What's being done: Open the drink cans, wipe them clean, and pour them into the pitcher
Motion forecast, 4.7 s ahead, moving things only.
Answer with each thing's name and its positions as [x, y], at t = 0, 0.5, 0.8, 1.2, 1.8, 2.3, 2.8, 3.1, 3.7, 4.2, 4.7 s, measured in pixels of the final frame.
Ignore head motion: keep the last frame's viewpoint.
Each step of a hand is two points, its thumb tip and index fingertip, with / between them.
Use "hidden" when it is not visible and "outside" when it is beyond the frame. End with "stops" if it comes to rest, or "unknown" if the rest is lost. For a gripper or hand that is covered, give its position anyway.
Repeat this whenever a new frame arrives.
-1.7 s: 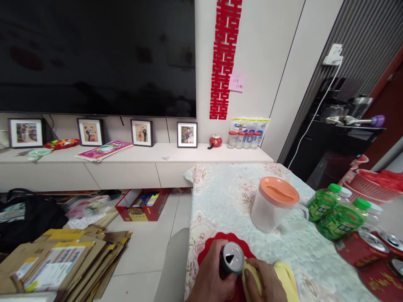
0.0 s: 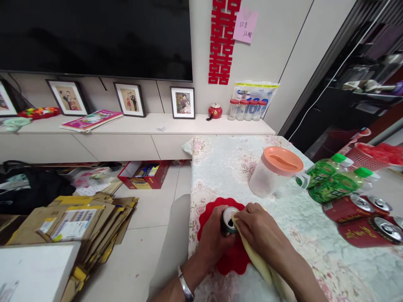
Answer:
yellow cloth: [258, 256] [262, 224] [260, 221] [257, 245] [268, 236] [272, 242] [270, 239] [270, 238] [271, 239] [267, 244] [274, 249]
left hand: [234, 233]/[231, 212] [234, 234]/[231, 211] [234, 233]/[230, 210] [234, 234]/[230, 210] [242, 230]/[232, 211] [228, 233]/[230, 206] [230, 234]/[230, 206] [226, 235]/[227, 206] [228, 236]/[228, 206] [229, 233]/[229, 206] [233, 234]/[228, 211]
right hand: [237, 218]/[238, 227] [242, 220]/[240, 229] [245, 217]/[241, 223] [247, 219]/[242, 217] [244, 223]/[240, 211] [242, 228]/[238, 216] [241, 232]/[237, 219] [241, 232]/[235, 221] [241, 234]/[236, 231] [242, 235]/[243, 226] [243, 236]/[236, 230]

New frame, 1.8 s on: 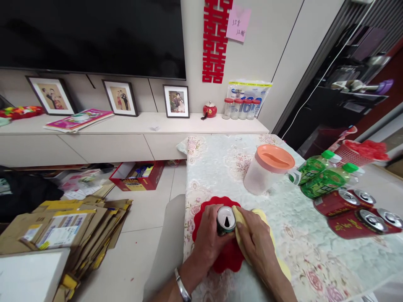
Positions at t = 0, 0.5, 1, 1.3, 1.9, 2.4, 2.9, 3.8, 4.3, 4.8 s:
yellow cloth: [263, 232] [266, 238] [264, 235] [265, 234] [266, 235] [261, 240] [268, 245] [276, 236] [264, 226] [275, 227]
left hand: [237, 228]/[227, 209] [223, 231]/[225, 204] [226, 232]/[225, 205] [221, 233]/[222, 204] [224, 234]/[223, 205] [224, 232]/[224, 205] [228, 231]/[223, 209] [229, 230]/[225, 207] [230, 227]/[228, 211] [230, 230]/[226, 208]
right hand: [239, 220]/[234, 209] [238, 225]/[233, 214] [237, 229]/[233, 217] [236, 229]/[230, 219] [237, 231]/[232, 228] [237, 232]/[238, 224] [238, 233]/[232, 228] [237, 225]/[230, 226] [227, 215]/[222, 219] [234, 217]/[229, 221]

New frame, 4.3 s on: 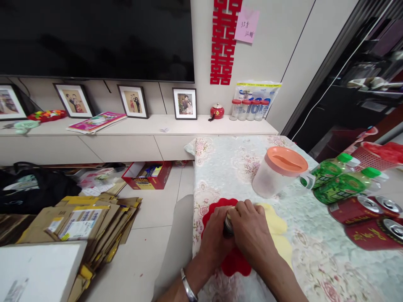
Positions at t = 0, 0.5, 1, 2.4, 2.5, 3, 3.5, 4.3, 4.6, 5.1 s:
yellow cloth: [276, 232] [288, 233] [285, 231] [271, 241] [270, 241] [274, 240] [278, 243] [276, 247] [280, 252] [272, 247]
left hand: [240, 230]/[237, 214] [240, 234]/[235, 211] [237, 237]/[234, 211] [243, 236]/[233, 208] [244, 235]/[232, 208] [236, 236]/[232, 207] [233, 236]/[232, 207] [241, 236]/[234, 214] [235, 239]/[232, 208] [234, 237]/[233, 208]
right hand: [237, 219]/[231, 221] [244, 221]/[239, 224] [250, 226]/[244, 229] [247, 238]/[244, 234] [247, 239]/[245, 232] [246, 234]/[245, 231] [249, 234]/[244, 238] [248, 231]/[245, 232] [247, 236]/[242, 239] [249, 235]/[247, 231]

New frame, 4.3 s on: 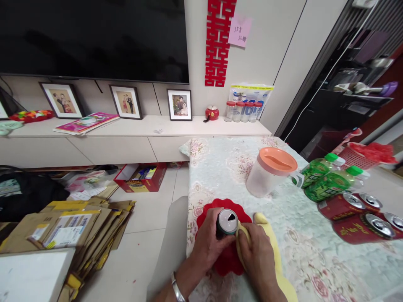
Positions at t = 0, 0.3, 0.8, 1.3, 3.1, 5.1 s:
left hand: [234, 235]/[228, 214] [229, 238]/[225, 208] [227, 236]/[227, 208] [235, 236]/[228, 210] [235, 245]/[230, 212] [233, 243]/[229, 215]

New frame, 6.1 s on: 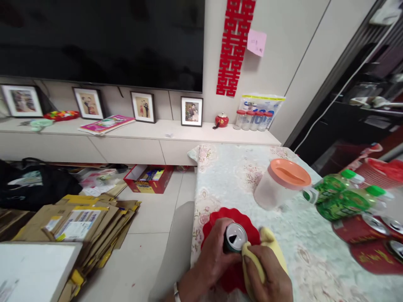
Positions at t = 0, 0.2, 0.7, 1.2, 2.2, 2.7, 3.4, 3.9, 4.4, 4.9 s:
yellow cloth: [266, 252] [270, 260] [272, 239] [273, 241] [289, 235] [279, 247] [285, 248] [266, 280] [270, 270] [277, 264]
left hand: [247, 257]/[237, 227] [244, 257]/[237, 227] [244, 255]/[239, 227] [243, 253]/[239, 229] [240, 261]/[238, 229] [240, 256]/[238, 228] [244, 258]/[238, 227] [241, 263]/[236, 222] [238, 253]/[237, 222] [234, 254]/[233, 226]
right hand: [249, 258]/[247, 255] [250, 251]/[248, 252] [245, 234]/[240, 232] [240, 234]/[234, 235] [248, 231]/[246, 237] [249, 248]/[243, 253] [252, 241]/[246, 245] [258, 242]/[251, 234] [253, 244]/[246, 239] [246, 246]/[242, 250]

